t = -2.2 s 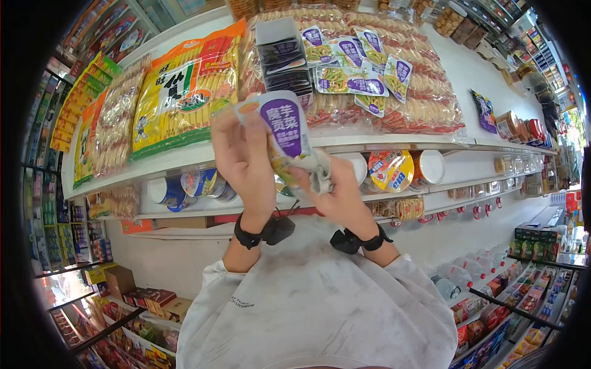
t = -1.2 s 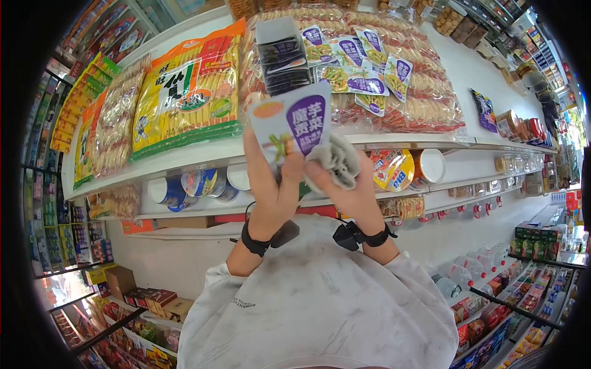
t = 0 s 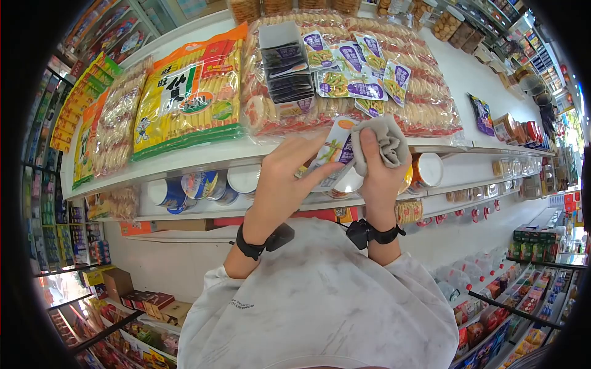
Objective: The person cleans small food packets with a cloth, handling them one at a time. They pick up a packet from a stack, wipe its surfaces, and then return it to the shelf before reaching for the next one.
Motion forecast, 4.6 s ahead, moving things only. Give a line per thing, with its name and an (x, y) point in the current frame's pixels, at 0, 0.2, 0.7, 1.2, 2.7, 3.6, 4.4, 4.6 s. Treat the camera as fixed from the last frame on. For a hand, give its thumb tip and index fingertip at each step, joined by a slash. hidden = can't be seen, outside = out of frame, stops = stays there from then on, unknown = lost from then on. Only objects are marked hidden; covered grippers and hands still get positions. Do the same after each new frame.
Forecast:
grey cleaning cloth: (380, 145) (397, 140) (375, 142) (361, 146) (346, 159) (330, 168) (342, 168) (346, 157)
purple and white snack packet: (332, 155) (334, 162) (340, 136) (344, 126) (325, 152) (309, 149) (315, 155) (327, 141)
left hand: (336, 169)/(328, 134) (329, 174)/(325, 144) (324, 151)/(314, 122) (315, 147)/(310, 124) (301, 144)/(301, 132) (284, 141)/(279, 134) (300, 150)/(296, 134) (299, 159)/(299, 141)
right hand: (365, 133)/(369, 124) (396, 127)/(394, 118) (356, 132)/(361, 124) (344, 137)/(345, 129) (325, 170)/(338, 131) (304, 173)/(306, 152) (307, 171)/(309, 156) (329, 150)/(326, 141)

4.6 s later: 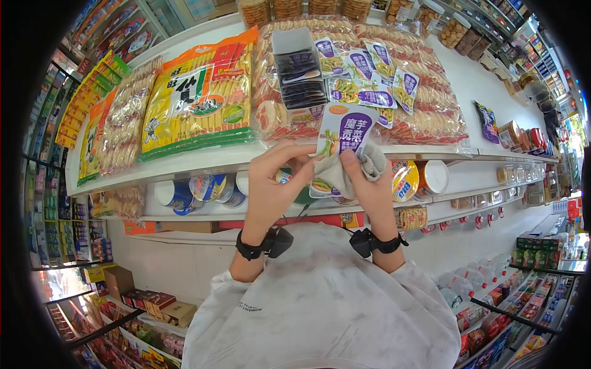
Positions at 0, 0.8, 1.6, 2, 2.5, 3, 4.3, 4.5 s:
grey cleaning cloth: (358, 164) (362, 157) (360, 158) (386, 149) (412, 151) (329, 205) (367, 172) (371, 170)
purple and white snack packet: (340, 148) (309, 152) (346, 136) (344, 157) (380, 130) (290, 153) (348, 158) (351, 159)
left hand: (312, 165)/(313, 147) (302, 162)/(290, 136) (323, 165)/(318, 150) (325, 174)/(323, 165) (293, 150)/(303, 167) (272, 144)/(276, 135) (333, 170)/(330, 160) (332, 176)/(330, 164)
right hand: (342, 157)/(339, 147) (347, 157)/(348, 148) (346, 150)/(355, 133) (374, 145)/(383, 131) (412, 142)/(413, 131) (320, 210)/(303, 189) (359, 157)/(363, 146) (378, 147)/(377, 136)

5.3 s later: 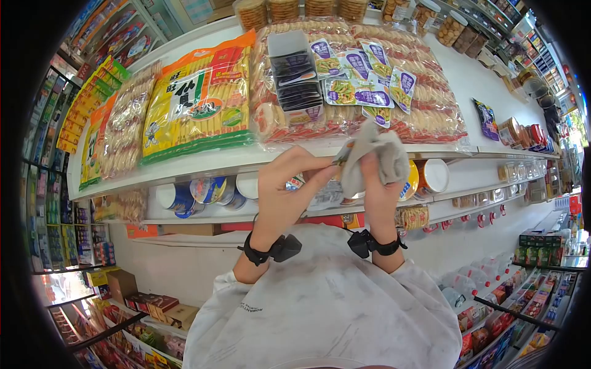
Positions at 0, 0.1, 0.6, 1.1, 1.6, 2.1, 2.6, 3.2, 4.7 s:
grey cleaning cloth: (375, 157) (385, 151) (351, 171) (385, 140) (364, 160) (351, 166) (366, 153) (344, 167) (416, 127)
purple and white snack packet: (336, 172) (335, 169) (322, 148) (344, 159) (350, 138) (327, 141) (330, 152) (311, 132) (355, 74)
left hand: (328, 172)/(328, 165) (320, 168)/(319, 156) (323, 171)/(316, 130) (342, 178)/(330, 161) (321, 167)/(319, 148) (331, 158)/(317, 137) (312, 150)/(307, 140) (331, 160)/(328, 138) (389, 117)/(375, 86)
right hand: (361, 155)/(372, 139) (372, 149)/(380, 134) (343, 172)/(337, 141) (381, 142)/(383, 130) (343, 155)/(354, 141) (337, 167)/(340, 133) (346, 157)/(354, 143) (330, 170)/(336, 125) (419, 120)/(421, 116)

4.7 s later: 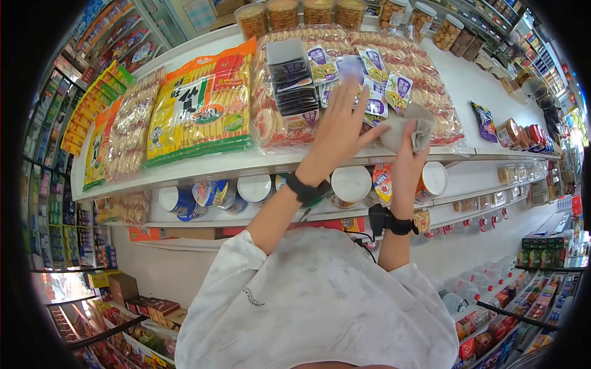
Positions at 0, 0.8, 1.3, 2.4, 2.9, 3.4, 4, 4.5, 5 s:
grey cleaning cloth: (410, 129) (369, 133) (338, 120) (328, 163) (341, 165) (339, 155) (360, 120) (342, 136) (342, 142)
purple and white snack packet: hidden (299, 109) (307, 124) (281, 133) (315, 125) (308, 163) (312, 150) (316, 160) (310, 156)
left hand: (382, 120)/(368, 90) (286, 114)/(285, 105) (307, 130)/(307, 122) (267, 136)/(271, 122) (316, 147)/(300, 114) (318, 158)/(318, 133) (300, 146)/(303, 136) (309, 146)/(311, 134) (302, 141)/(300, 133)
right hand: (412, 122)/(415, 118) (370, 135)/(375, 120) (323, 138)/(331, 114) (307, 172)/(311, 154) (318, 164)/(332, 122) (333, 160)/(355, 130) (354, 139)/(366, 120) (326, 159)/(332, 135) (327, 167)/(331, 140)

